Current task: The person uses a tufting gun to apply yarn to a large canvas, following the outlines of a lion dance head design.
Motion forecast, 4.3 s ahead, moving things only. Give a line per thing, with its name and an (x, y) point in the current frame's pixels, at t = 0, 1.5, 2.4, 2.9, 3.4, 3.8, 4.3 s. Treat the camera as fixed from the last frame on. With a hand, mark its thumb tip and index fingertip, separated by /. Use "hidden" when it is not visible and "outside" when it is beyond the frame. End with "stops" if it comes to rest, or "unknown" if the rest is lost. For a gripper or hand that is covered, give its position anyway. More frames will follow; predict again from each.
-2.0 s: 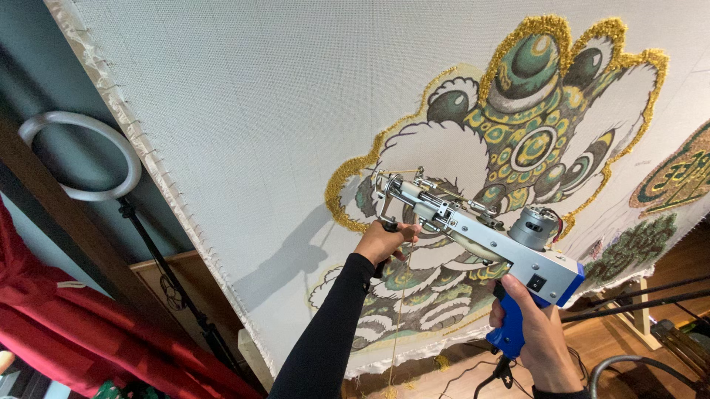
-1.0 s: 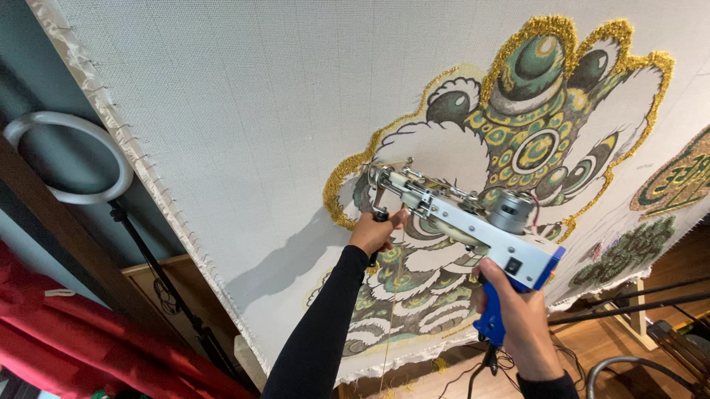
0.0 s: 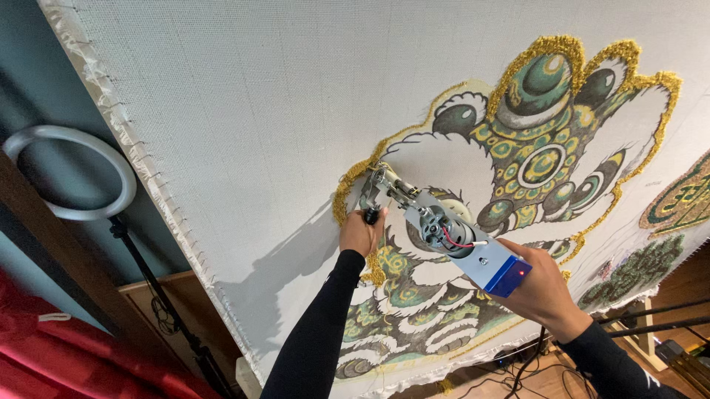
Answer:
silver and blue tufting gun: (450, 236) (447, 241) (526, 257) (516, 260) (505, 255) (463, 225) (458, 232)
left hand: (386, 211)/(373, 228) (380, 209)/(372, 229) (438, 238)/(441, 241) (430, 255)/(429, 259) (427, 249)/(426, 252) (403, 218)/(399, 228) (401, 210)/(398, 220)
right hand: (479, 282)/(483, 251) (480, 290)/(486, 238) (549, 301)/(549, 309) (533, 301)/(523, 289) (521, 295)/(512, 285) (476, 273)/(487, 255) (479, 278)/(486, 256)

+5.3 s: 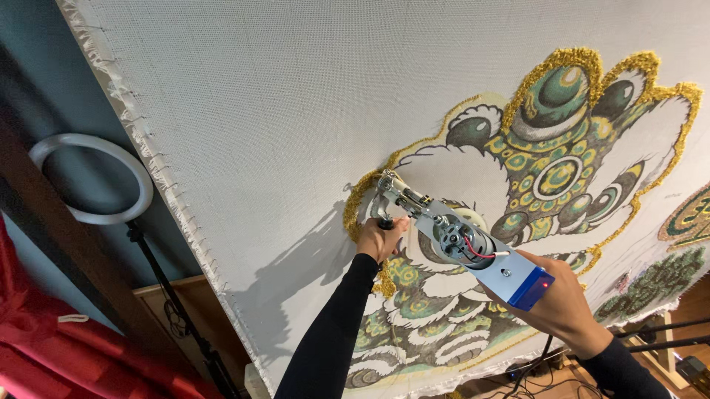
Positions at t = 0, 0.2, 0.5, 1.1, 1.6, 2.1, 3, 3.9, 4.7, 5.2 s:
silver and blue tufting gun: (463, 242) (468, 246) (496, 252) (533, 275) (524, 267) (485, 240) (470, 242) (500, 252) (533, 273) (517, 260)
left hand: (408, 217)/(405, 223) (408, 221)/(401, 230) (428, 236)/(433, 236) (448, 256)/(454, 261) (439, 260)/(442, 265) (422, 227)/(420, 234) (410, 218)/(411, 217) (430, 237)/(430, 236) (447, 257)/(446, 264) (440, 249)/(437, 254)
right hand: (481, 286)/(493, 264) (486, 292)/(493, 269) (521, 302)/(529, 278) (555, 316)/(546, 300) (545, 309)/(538, 294) (502, 291)/(508, 270) (484, 282)/(495, 263) (516, 304)/(524, 290) (549, 316)/(540, 305) (528, 303)/(523, 294)

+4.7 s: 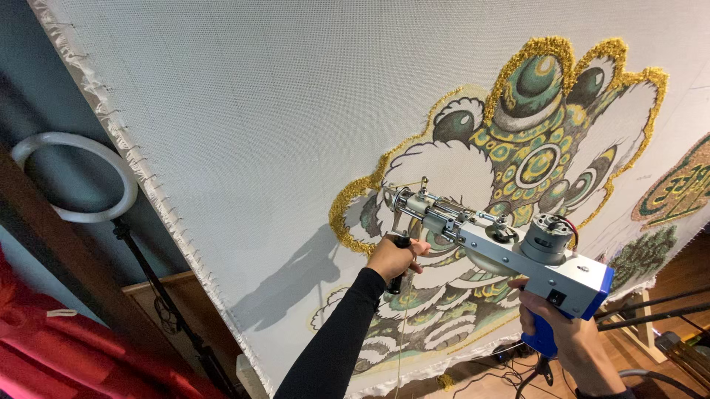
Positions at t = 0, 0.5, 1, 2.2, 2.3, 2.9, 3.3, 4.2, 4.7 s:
silver and blue tufting gun: (507, 255) (491, 243) (457, 221) (479, 231) (494, 238) (516, 255) (511, 252) (459, 233) (458, 233)
left hand: (426, 244)/(426, 251) (419, 237)/(417, 242) (402, 211)/(403, 220) (412, 220)/(411, 217) (417, 227)/(420, 230) (428, 240)/(434, 243) (428, 247)/(426, 253) (398, 213)/(399, 217) (397, 212)/(398, 214)
right hand: (522, 294)/(514, 284) (502, 283)/(498, 275) (462, 265)/(468, 248) (491, 272)/(486, 258) (508, 273)/(499, 262) (535, 301)/(518, 291) (528, 296)/(514, 288) (458, 270)/(471, 287) (454, 273)/(457, 278)

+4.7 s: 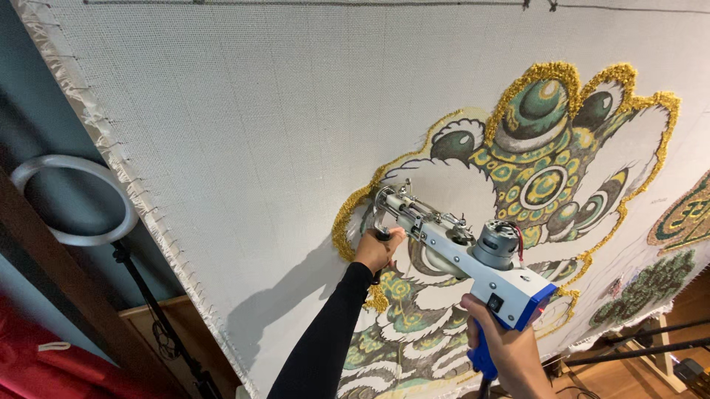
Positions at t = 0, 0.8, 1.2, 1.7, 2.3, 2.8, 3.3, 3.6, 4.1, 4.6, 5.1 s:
silver and blue tufting gun: (468, 259) (486, 274) (520, 297) (518, 305) (501, 288) (471, 274) (469, 267) (471, 265) (473, 263) (476, 262) (481, 256)
left hand: (404, 234)/(405, 236) (414, 243)/(411, 237) (436, 262)/(437, 264) (435, 274)/(435, 273) (426, 262)/(424, 261) (411, 246)/(410, 247) (407, 238)/(407, 240) (404, 235)/(406, 232) (405, 233)/(403, 238) (407, 229)/(407, 230) (410, 221)/(411, 221)
right hand: (465, 304)/(468, 310) (487, 315)/(481, 315) (534, 344)/(525, 332) (531, 355)/(516, 347) (505, 332)/(506, 335) (465, 313)/(470, 318) (467, 304)/(468, 310) (468, 301)/(466, 309) (468, 297)/(463, 311) (469, 299)/(459, 309) (475, 294)/(468, 307)

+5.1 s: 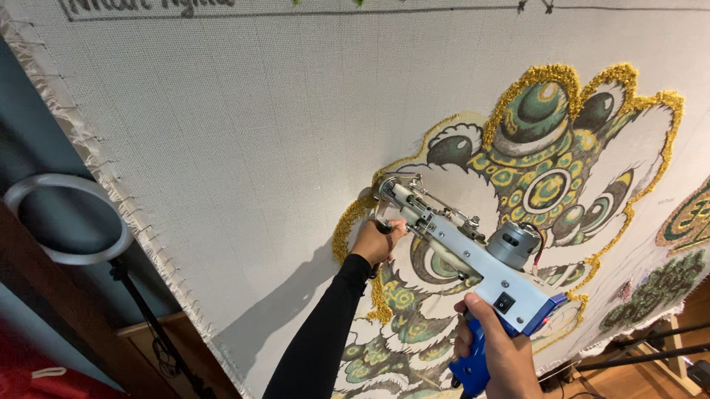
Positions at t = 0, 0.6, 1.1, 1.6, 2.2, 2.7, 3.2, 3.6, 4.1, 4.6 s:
silver and blue tufting gun: (475, 259) (480, 253) (490, 256) (561, 297) (530, 302) (518, 292) (474, 272) (475, 266) (475, 258) (483, 252)
left hand: (404, 226)/(406, 226) (406, 220)/(407, 219) (412, 222)/(414, 219) (454, 251)/(459, 250) (440, 270)/(441, 278) (434, 266)/(432, 270) (417, 247)/(415, 247) (407, 240)/(407, 245) (405, 230)/(408, 234) (414, 224)/(412, 227)
right hand: (468, 299)/(462, 311) (472, 293)/(464, 305) (481, 297)/(468, 304) (572, 348)/(537, 337) (539, 353)/(510, 348) (521, 341)/(497, 338) (470, 324)/(483, 307) (472, 307)/(469, 316) (470, 299)/(466, 309) (477, 292)/(471, 306)

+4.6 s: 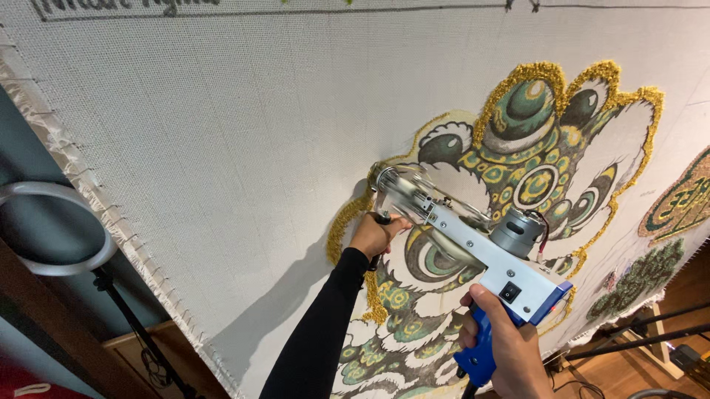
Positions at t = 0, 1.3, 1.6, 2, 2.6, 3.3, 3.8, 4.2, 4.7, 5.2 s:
silver and blue tufting gun: (478, 249) (536, 294) (525, 290) (514, 282) (470, 263) (475, 254) (486, 248) (528, 266) (557, 293) (534, 290)
left hand: (408, 223)/(406, 226) (442, 260)/(439, 252) (439, 263)/(435, 256) (436, 256)/(428, 249) (407, 236)/(400, 250) (408, 225)/(395, 239) (411, 217)/(398, 229) (437, 237)/(436, 235) (455, 256)/(452, 247) (440, 264)/(441, 269)
right hand: (475, 291)/(469, 305) (549, 347)/(518, 341) (538, 341)/(510, 337) (524, 330)/(508, 332) (471, 305)/(468, 316) (474, 297)/(467, 312) (484, 292)/(472, 308) (538, 317)/(506, 313) (572, 346)/(532, 338) (543, 339)/(512, 340)

